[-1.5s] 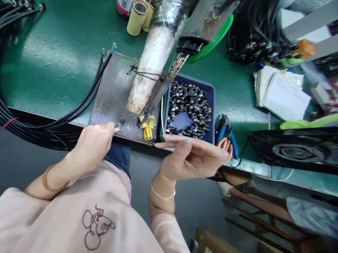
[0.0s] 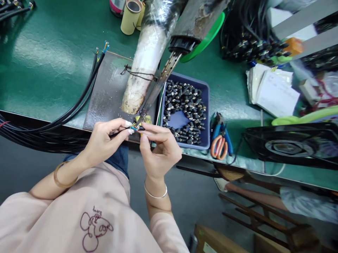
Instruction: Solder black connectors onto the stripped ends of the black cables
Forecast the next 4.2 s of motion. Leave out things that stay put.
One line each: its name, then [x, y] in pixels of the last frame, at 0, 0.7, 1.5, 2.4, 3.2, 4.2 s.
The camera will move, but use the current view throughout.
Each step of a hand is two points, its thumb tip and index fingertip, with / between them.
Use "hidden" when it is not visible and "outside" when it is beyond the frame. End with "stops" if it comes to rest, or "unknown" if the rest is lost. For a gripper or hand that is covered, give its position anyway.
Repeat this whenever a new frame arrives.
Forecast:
black cable with stripped end: [117, 131] [125, 131] [119, 132] [119, 130] stops
left hand: [131, 131]/[129, 136] [131, 135]/[126, 143] [131, 132]/[127, 133] stops
right hand: [141, 136]/[142, 140] [139, 133]/[137, 137] [139, 132]/[138, 136] [139, 132]/[137, 135] [136, 132]/[133, 138] [136, 134]/[136, 139]

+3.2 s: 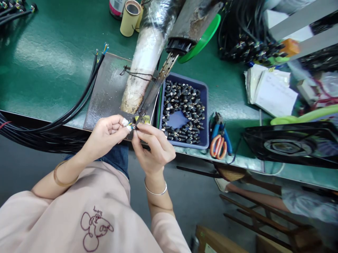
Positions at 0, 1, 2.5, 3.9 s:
black cable with stripped end: [123, 127] [121, 129] [123, 135] [122, 131]
small black connector: [136, 127] [137, 127] [133, 139] [138, 130]
thin silver solder wire: [156, 105] [156, 106] [161, 111] [157, 106]
left hand: [134, 131]/[125, 134] [133, 130]/[126, 132] [133, 141]/[125, 136] [133, 132]/[128, 129]
right hand: [135, 132]/[133, 137] [136, 133]/[135, 139] [135, 140]/[133, 142] [139, 135]/[138, 137]

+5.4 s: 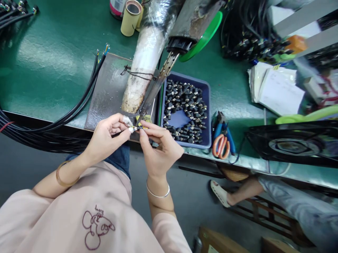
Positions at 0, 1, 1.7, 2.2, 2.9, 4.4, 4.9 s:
black cable with stripped end: [119, 132] [120, 127] [119, 127] [117, 130] [117, 144] [119, 134] [118, 130]
small black connector: [139, 127] [141, 126] [140, 124] [138, 128] [136, 145] [134, 138] [134, 130]
thin silver solder wire: [159, 105] [159, 105] [160, 104] [160, 105] [161, 112] [161, 108] [161, 102]
left hand: [134, 131]/[129, 130] [133, 131]/[128, 137] [135, 127]/[131, 133] [131, 132]/[128, 137] [127, 147]/[127, 151] [135, 141]/[122, 141] [135, 133]/[123, 132]
right hand: [141, 132]/[140, 133] [140, 131]/[141, 134] [137, 131]/[137, 132] [136, 134]/[138, 141] [138, 141]/[141, 156] [186, 146]/[200, 136] [136, 137]/[132, 143]

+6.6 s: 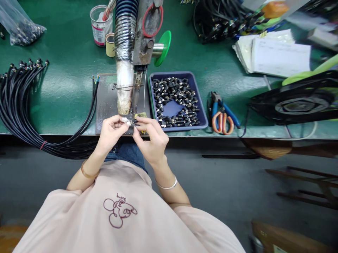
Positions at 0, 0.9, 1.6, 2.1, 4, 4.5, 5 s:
black cable with stripped end: hidden hidden hidden hidden [91, 118] [91, 118] [89, 127]
thin silver solder wire: [145, 95] [145, 97] [143, 96] [142, 97] [142, 108] [143, 108] [144, 102]
left hand: [136, 124]/[127, 126] [135, 126]/[129, 129] [134, 125]/[129, 128] [133, 129]/[130, 132] [51, 137]/[53, 150] unknown
right hand: [136, 128]/[135, 132] [137, 127]/[136, 134] [135, 128]/[135, 133] [145, 126]/[146, 129] [155, 123]/[156, 126] [155, 123]/[156, 125] [156, 122]/[158, 122]

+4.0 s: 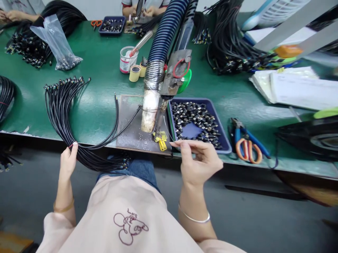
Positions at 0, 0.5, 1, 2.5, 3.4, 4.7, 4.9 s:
black cable with stripped end: [114, 130] [114, 130] [111, 137] [141, 147] [148, 148] stops
small black connector: hidden hidden hidden [207, 130] [161, 146] [162, 148] [168, 147]
thin silver solder wire: [167, 126] [167, 126] [170, 121] [190, 106] [171, 118] [174, 121] [173, 121]
right hand: [180, 141]/[181, 144] [180, 141]/[180, 144] [182, 141]/[183, 141] [203, 130]/[205, 132] [162, 147]/[159, 148] [166, 152]/[164, 154] [170, 150]/[170, 152]

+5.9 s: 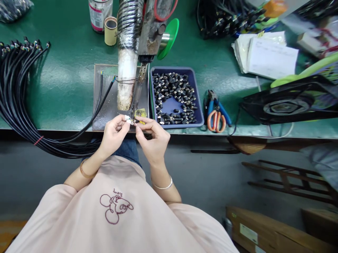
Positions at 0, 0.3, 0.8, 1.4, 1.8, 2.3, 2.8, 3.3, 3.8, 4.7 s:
black cable with stripped end: [121, 125] [121, 123] [121, 122] [121, 128] [120, 130] [124, 134] [125, 133] [123, 133] stops
small black connector: [136, 122] [136, 120] [135, 119] [136, 126] [138, 128] [139, 131] [137, 132] [136, 133] stops
left hand: [135, 121]/[130, 126] [134, 120]/[129, 124] [133, 120]/[129, 124] [134, 125]/[128, 135] [131, 131]/[130, 131] [132, 133]/[132, 137] [137, 134]/[129, 135] stops
right hand: [137, 127]/[136, 131] [136, 125]/[134, 129] [137, 124]/[134, 128] [140, 127]/[140, 131] [152, 125]/[150, 129] [137, 132]/[136, 133] [137, 132]/[136, 135] [136, 134]/[132, 136] stops

